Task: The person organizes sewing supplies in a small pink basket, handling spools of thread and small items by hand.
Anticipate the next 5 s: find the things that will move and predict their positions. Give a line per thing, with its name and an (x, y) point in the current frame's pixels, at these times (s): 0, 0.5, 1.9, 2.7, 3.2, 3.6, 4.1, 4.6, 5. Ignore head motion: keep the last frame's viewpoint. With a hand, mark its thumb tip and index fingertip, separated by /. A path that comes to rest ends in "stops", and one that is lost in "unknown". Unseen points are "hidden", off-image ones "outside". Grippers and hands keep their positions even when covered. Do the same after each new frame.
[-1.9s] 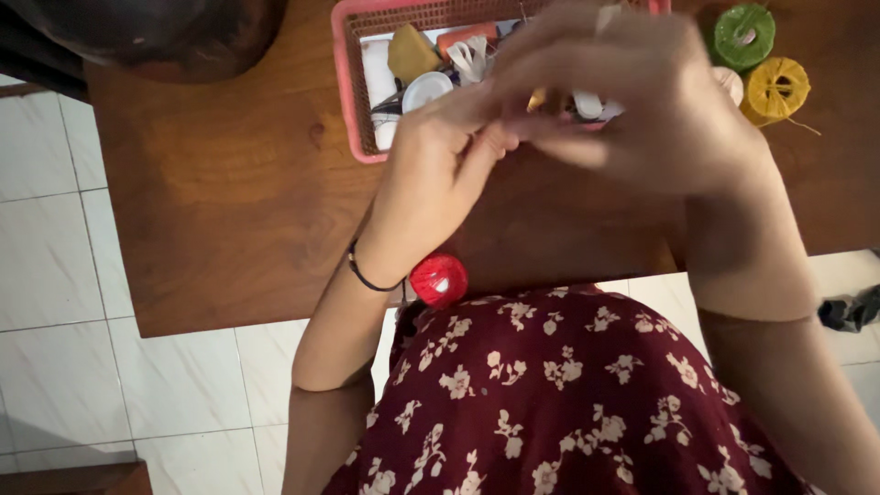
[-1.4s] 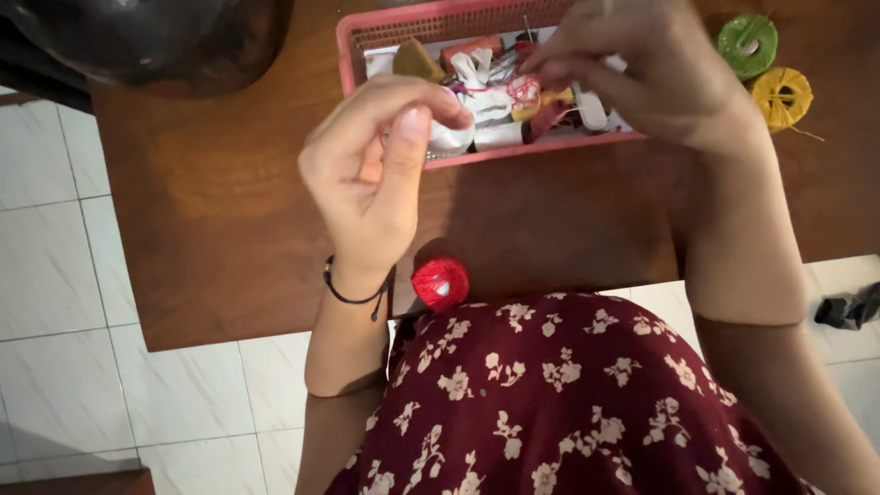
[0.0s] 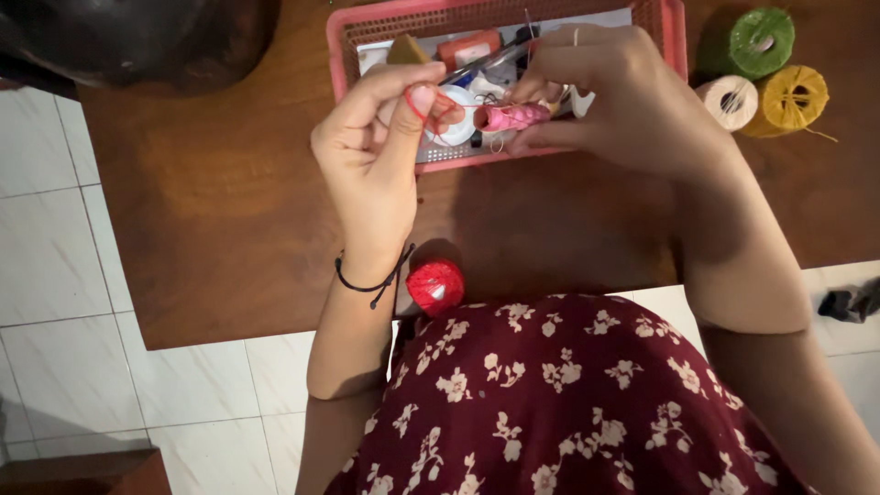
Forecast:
pink thread spool: (514, 117) (532, 117) (487, 88) (575, 60) outside outside outside (624, 27) (586, 70)
loose red thread: (447, 110) (446, 113) (528, 95) (515, 79) (504, 88) (514, 76) (531, 67) (490, 98) (525, 71)
left hand: (432, 69)/(450, 52) (428, 73)/(443, 63) (483, 124)/(456, 91) (498, 96)/(480, 88) (495, 111)/(468, 77) (483, 94)/(451, 33) (548, 122)/(558, 87) (459, 110)/(446, 115) (513, 106)/(498, 116)
right hand: (518, 144)/(517, 88) (561, 128)/(552, 77) (591, 191)/(574, 176) (625, 56)/(626, 12) outside outside (721, 5)/outside outside (582, 84)/(590, 48)

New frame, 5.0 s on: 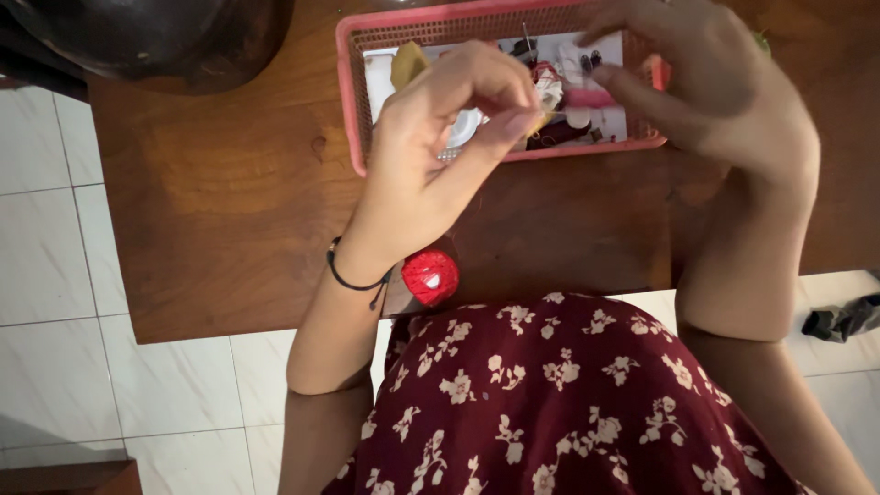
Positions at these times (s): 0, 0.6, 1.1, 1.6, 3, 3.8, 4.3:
loose red thread: (539, 83) (508, 95) (512, 100) (514, 102) (568, 104) (543, 94) (542, 167)
left hand: (526, 116)/(510, 124) (531, 125)/(486, 83) (496, 141)/(483, 138) (492, 123)/(488, 119) (567, 100)/(568, 75) (534, 74)/(549, 43) (518, 104)/(547, 81)
right hand: (585, 99)/(592, 65) (712, 1)/(694, 39) (656, 51)/(673, 33) (581, 88)/(562, 58) (633, 70)/(616, 84) (622, 146)/(623, 118) (523, 123)/(526, 94)

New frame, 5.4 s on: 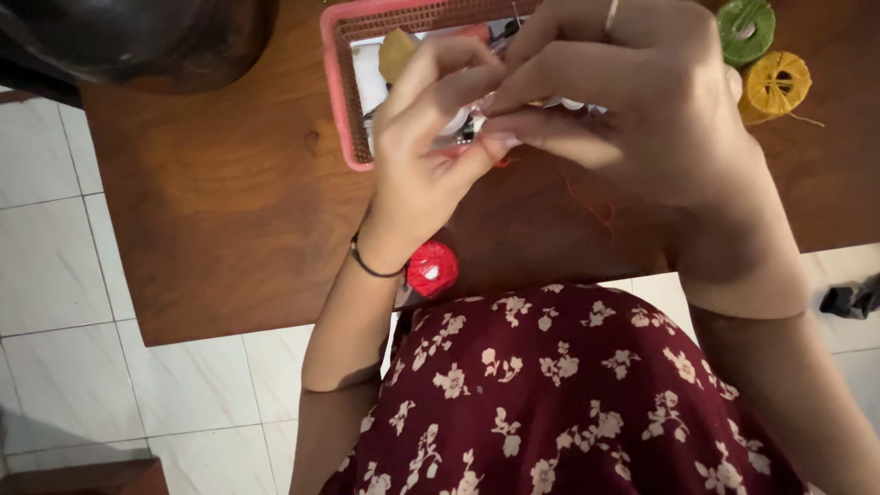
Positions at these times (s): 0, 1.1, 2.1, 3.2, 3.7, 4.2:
loose red thread: (502, 154) (470, 127) (434, 156) (429, 213) (508, 156) (496, 150)
left hand: (509, 135)/(495, 77) (454, 134)/(449, 119) (340, 211)/(359, 195) (327, 335)/(347, 315) (464, 138)/(479, 91) (484, 179)/(510, 158)
right hand: (499, 126)/(522, 98) (508, 127)/(515, 90) (543, 92)/(555, 69) (504, 171)/(501, 159) (518, 159)/(524, 132) (535, 102)/(514, 68)

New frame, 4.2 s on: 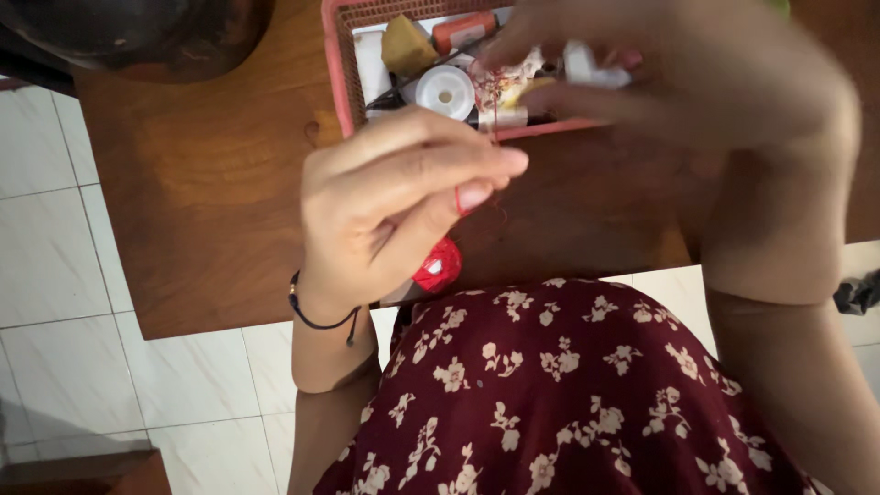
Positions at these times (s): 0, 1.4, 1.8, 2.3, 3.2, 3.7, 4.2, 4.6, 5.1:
loose red thread: (491, 138) (506, 66) (546, 92) (553, 143) (510, 131) (495, 162) (524, 151) (527, 72) (543, 79)
tangled white cord bundle: (514, 77) (514, 77) (514, 77) (514, 77) (514, 77) (514, 77) (509, 45) (500, 70) (539, 68)
left hand: (479, 167)/(506, 146) (481, 172)/(475, 147) (534, 91)/(525, 61) (516, 66)/(512, 55) (503, 136)/(521, 116) (501, 246)/(496, 239) (493, 225)/(494, 204) (546, 77)/outside (525, 54)/outside
right hand: (533, 88)/(511, 53) (578, 47)/(566, 21) (572, 98)/(566, 67) (662, 249)/(621, 246) (526, 79)/(523, 59) (530, 64)/(530, 47) (565, 28)/(566, 12) (591, 25)/(592, 22) (645, 1)/(654, 15)

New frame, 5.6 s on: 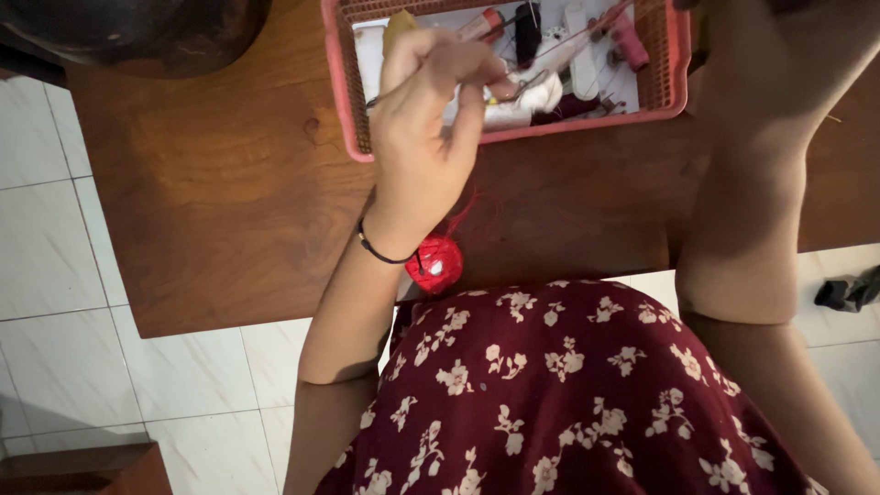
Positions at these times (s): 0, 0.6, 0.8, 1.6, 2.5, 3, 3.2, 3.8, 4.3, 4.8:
loose red thread: (557, 52) (466, 209) (621, 51) (594, 61) (548, 69) (559, 78) (554, 77) (511, 146) (531, 103) (528, 133)
tangled white cord bundle: (539, 88) (495, 53) (616, 69) (581, 69) (537, 76) (553, 94) (535, 101) (533, 106) (528, 100) (527, 100)
left hand: (477, 75)/(492, 58) (434, 74)/(449, 43) (501, 86)/(490, 42) (530, 147)/(505, 109) (518, 99)/(503, 89) (537, 96)/(529, 81) (496, 124)/(494, 114) (428, 251)/(429, 267) (551, 228)/(531, 223) (526, 126)/(520, 122)
right hand: outside/(741, 18) outside/(739, 31) (682, 21)/(696, 39) (735, 14)/(737, 8) (661, 9)/outside (619, 43)/(622, 31) (603, 34)/(607, 21) (568, 49)/(571, 37) (561, 50)/(563, 40) (535, 78)/(550, 62)

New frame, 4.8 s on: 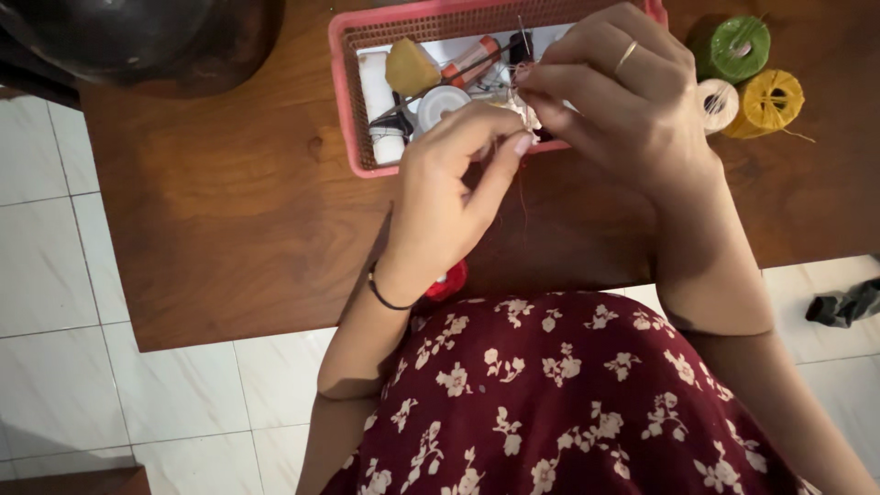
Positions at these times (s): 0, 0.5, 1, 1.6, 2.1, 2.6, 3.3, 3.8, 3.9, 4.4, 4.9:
loose red thread: (524, 144) (521, 119) (518, 121) (502, 162) (531, 159) (494, 153) (492, 144) (490, 140) (499, 142) (508, 129) (530, 134)
tangled white cord bundle: (523, 114) (522, 108) (523, 117) (525, 111) (545, 52) (558, 68) (551, 117) stops
left hand: (522, 138)/(516, 134) (532, 134)/(521, 134) (530, 134)/(505, 111) (495, 151)/(492, 155) (465, 270)/(457, 278) (424, 258)/(425, 259) (407, 224)/(412, 224) (417, 201)/(420, 206) (421, 206)/(429, 207) (425, 204)/(440, 201) (465, 196)/(477, 186)
right hand: (530, 94)/(543, 79) (537, 91)/(544, 78) (535, 83)/(548, 63) (590, 49)/(583, 36) (610, 33)/(611, 17) (598, 64)/(586, 32) (547, 145)/(537, 123) (567, 143)/(551, 108) (554, 143)/(542, 106) (554, 132)/(570, 120) (734, 48)/(700, 89)

